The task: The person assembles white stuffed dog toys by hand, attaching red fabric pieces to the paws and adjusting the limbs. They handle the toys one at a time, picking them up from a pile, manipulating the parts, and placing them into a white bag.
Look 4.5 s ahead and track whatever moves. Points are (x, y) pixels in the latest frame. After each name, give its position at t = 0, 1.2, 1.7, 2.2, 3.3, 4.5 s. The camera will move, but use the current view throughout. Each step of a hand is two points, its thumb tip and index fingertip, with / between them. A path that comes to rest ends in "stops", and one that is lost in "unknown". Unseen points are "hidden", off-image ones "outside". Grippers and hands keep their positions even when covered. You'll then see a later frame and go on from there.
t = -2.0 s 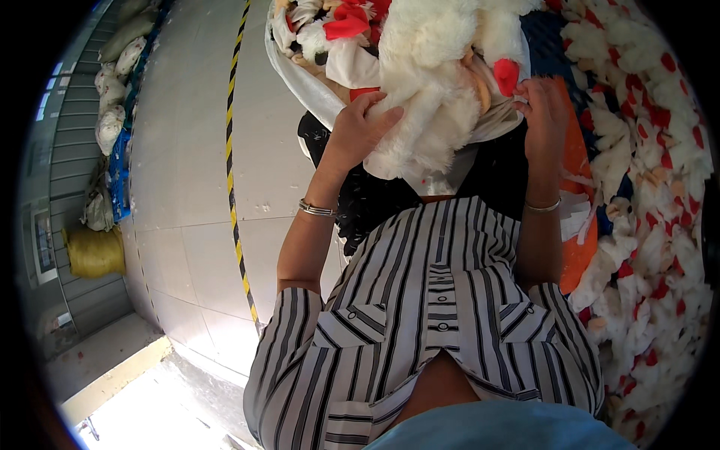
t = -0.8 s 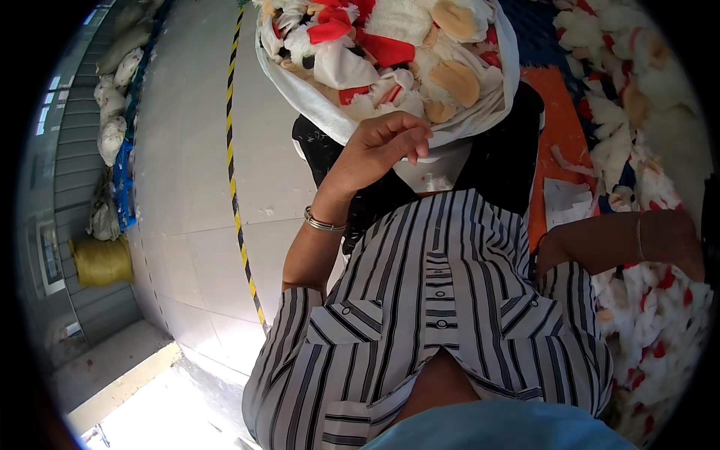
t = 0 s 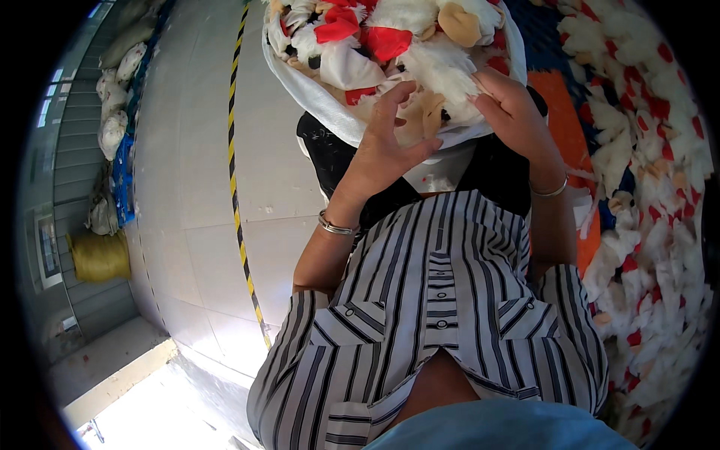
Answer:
white plush toy skin with red paws: (441, 70) (469, 137) (453, 121) (463, 124) (438, 149) (449, 138)
left hand: (439, 148)/(416, 88) (451, 140)/(447, 102) (282, 60)/(289, 41) (308, 123)/(316, 124) (438, 98)/(435, 76) (415, 53)/(416, 52)
right hand: (475, 99)/(476, 95) (511, 50)/(497, 41) (575, 57)/(584, 44) (560, 55)/(577, 35) (451, 132)/(465, 103) (539, 138)/(542, 127)

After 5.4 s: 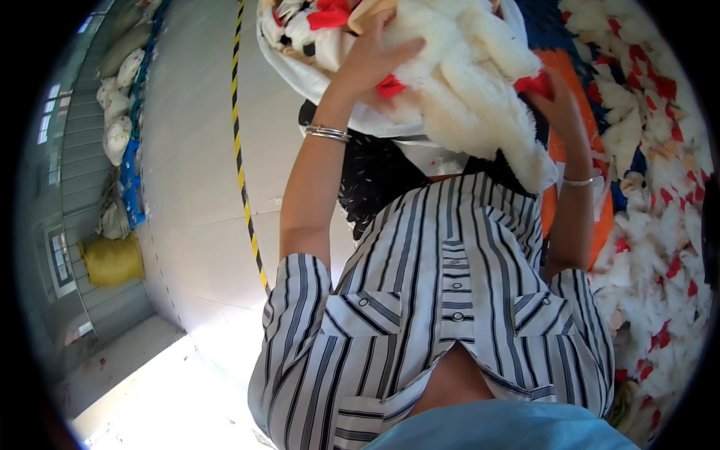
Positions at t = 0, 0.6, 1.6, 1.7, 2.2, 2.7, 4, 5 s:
white plush toy skin with red paws: (467, 84) (480, 94) (478, 101) (477, 105) (477, 110) (463, 75) (458, 68) (438, 78)
left hand: (415, 42)/(399, 21) (455, 46)/(453, 24) (484, 48)/(482, 54) (483, 54)/(479, 59) (488, 80)/(487, 75) (320, 70)/(317, 61) (432, 96)/(422, 71) (159, 14)/outside
right hand: (530, 86)/(540, 62) (554, 50)/(549, 38) (504, 62)/(498, 45) (500, 67)/(494, 51) (530, 75)/(515, 49) (598, 61)/(584, 42) (437, 70)/(424, 47) unknown

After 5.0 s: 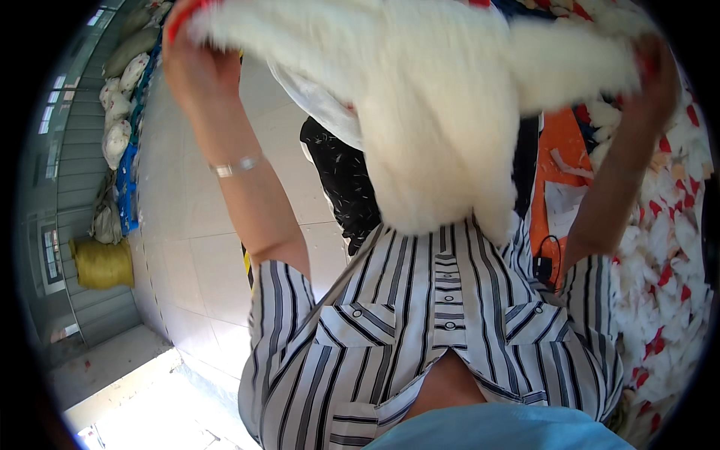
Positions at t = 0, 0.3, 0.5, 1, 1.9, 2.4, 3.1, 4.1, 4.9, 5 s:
white plush toy skin with red paws: (433, 101) (424, 74) (424, 84) (426, 85) (436, 116) hidden hidden hidden hidden hidden
white plush toy skin with red paws: hidden hidden hidden hidden hidden (430, 30) (416, 75) (446, 178) (550, 190) (557, 162)
left hand: (186, 17)/(193, 2) outside (367, 103)/(356, 93) (355, 103)/(367, 107) (474, 266)/(457, 253) (477, 205)/(473, 203) (462, 183)/(444, 103) (428, 154)/(443, 136) (515, 245)/(541, 197) (493, 190)/(509, 151)

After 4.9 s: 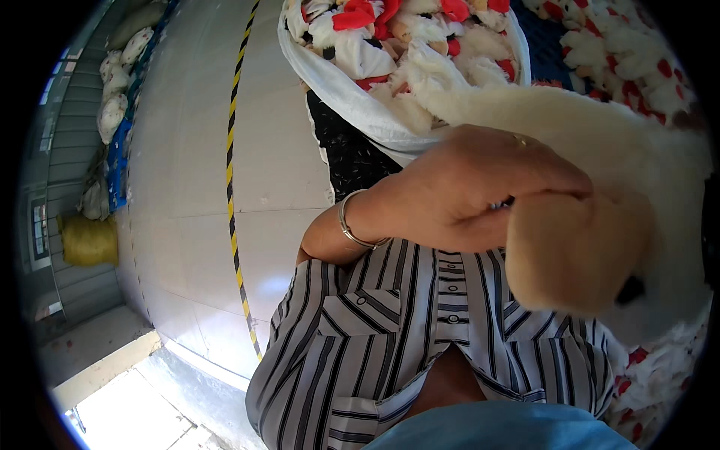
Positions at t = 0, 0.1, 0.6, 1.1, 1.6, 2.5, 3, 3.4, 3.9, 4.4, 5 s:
white plush toy skin with red paws: (608, 180) (602, 160) (491, 142) (486, 131) (479, 126) (471, 136) (466, 143) (463, 126) (473, 125) (492, 75) (479, 101)
left hand: (551, 233)/(576, 192) (533, 181)/(551, 147) (365, 86)/(369, 90) (410, 102)/(418, 83) (370, 106)/(385, 101) (462, 72)/(455, 94) (456, 75)/(463, 85) (429, 55)/(445, 61) (454, 72)/(465, 69) unknown
right hand: (516, 125)/(511, 106) (521, 106)/(515, 93) (543, 60)/(540, 62) (579, 65)/(573, 63) (590, 89)/(592, 76) (482, 94)/(484, 92) (472, 107)/(488, 104) (554, 78)/(537, 90) (496, 100)/(474, 99) outside (488, 60)/(497, 28)

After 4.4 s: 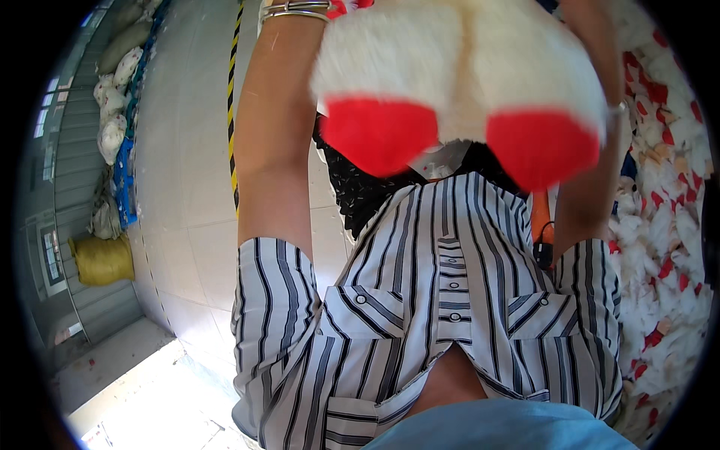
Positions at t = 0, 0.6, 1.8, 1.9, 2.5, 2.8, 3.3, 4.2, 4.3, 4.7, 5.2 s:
white plush toy skin with red paws: (461, 62) (449, 94) (461, 96) (463, 96) (451, 83) (438, 80) (436, 83) (450, 47) (451, 45) (462, 55) (475, 72)

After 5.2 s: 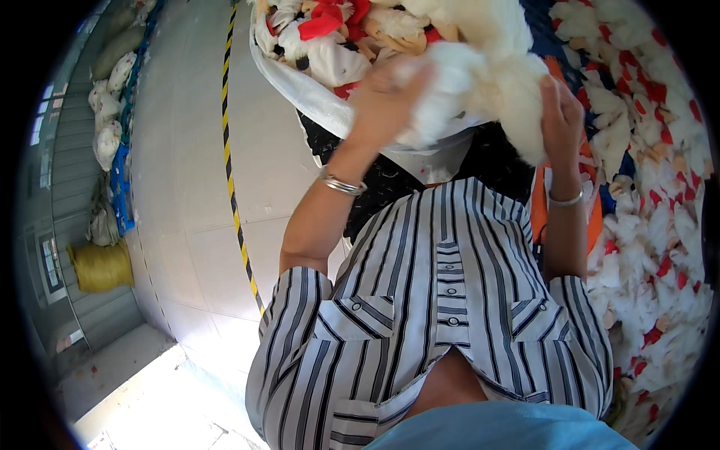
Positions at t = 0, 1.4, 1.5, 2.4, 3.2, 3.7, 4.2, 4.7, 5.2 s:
bunch of white plush toy skins: hidden outside outside (387, 19) (412, 33) (500, 85) (577, 74) (519, 45) (535, 36)
left hand: (421, 57)/(427, 65) (419, 22)/outside outside (414, 104)/(421, 78) (399, 85)/(378, 53) (388, 56)/(385, 37) (483, 168)/(480, 111) (451, 56)/(450, 22) (420, 28)/(420, 17)
right hand: (562, 79)/(552, 79) (536, 78)/(521, 76) (537, 62)/(524, 61) (502, 66)/(491, 62) (453, 98)/(465, 60) (562, 78)/(551, 65) (552, 42)/(541, 30) (543, 5)/outside outside

